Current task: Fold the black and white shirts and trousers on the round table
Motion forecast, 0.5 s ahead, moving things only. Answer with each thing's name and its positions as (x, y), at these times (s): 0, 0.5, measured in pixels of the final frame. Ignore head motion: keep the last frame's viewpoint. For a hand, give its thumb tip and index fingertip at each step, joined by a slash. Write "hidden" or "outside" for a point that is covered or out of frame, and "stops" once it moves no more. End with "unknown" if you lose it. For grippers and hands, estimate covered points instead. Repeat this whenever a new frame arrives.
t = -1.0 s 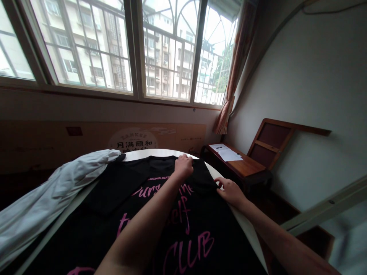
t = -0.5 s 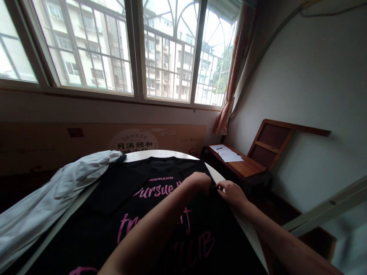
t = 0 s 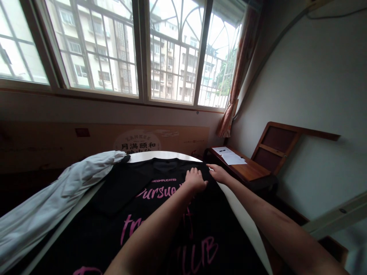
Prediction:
right hand: (211, 171)/(205, 166) (199, 171)/(199, 165)

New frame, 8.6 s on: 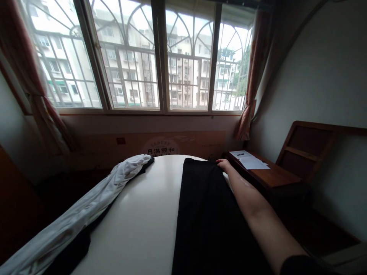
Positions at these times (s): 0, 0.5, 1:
black T-shirt with pink lettering: (211, 214) (212, 227) (216, 246)
right hand: (214, 161)/(215, 162) (227, 167)/(226, 161) (262, 251)/(249, 223)

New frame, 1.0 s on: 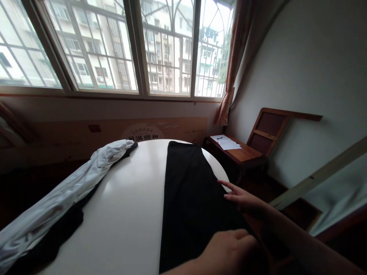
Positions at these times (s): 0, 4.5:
black T-shirt with pink lettering: (195, 202) (172, 194)
left hand: (257, 270)/(255, 259) (152, 155)/(152, 151)
right hand: (224, 194)/(218, 182) (206, 204)/(205, 212)

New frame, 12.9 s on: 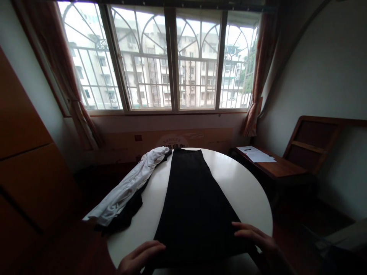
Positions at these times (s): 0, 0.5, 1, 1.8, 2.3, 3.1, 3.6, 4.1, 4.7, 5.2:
black T-shirt with pink lettering: (194, 200) (195, 203) (196, 208) (191, 179) (191, 179) (192, 172) (191, 173) stops

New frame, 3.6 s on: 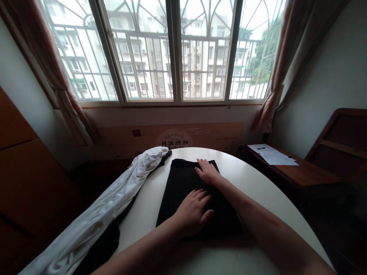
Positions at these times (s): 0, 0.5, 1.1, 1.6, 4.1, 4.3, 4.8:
black T-shirt with pink lettering: (195, 194) (196, 197) (196, 197) (194, 200) (249, 151) (252, 174) (256, 181)
left hand: (212, 210)/(211, 195) (191, 193)/(186, 181) (191, 207)/(190, 193) (156, 244)/(176, 222) (235, 164)/(236, 161) (240, 204)/(249, 198) (247, 215)/(255, 209)
right hand: (197, 168)/(198, 159) (201, 170)/(203, 163) (206, 228)/(198, 204) (238, 236)/(214, 215) (279, 153)/(276, 153) (286, 182)/(279, 181) (296, 183)/(287, 183)

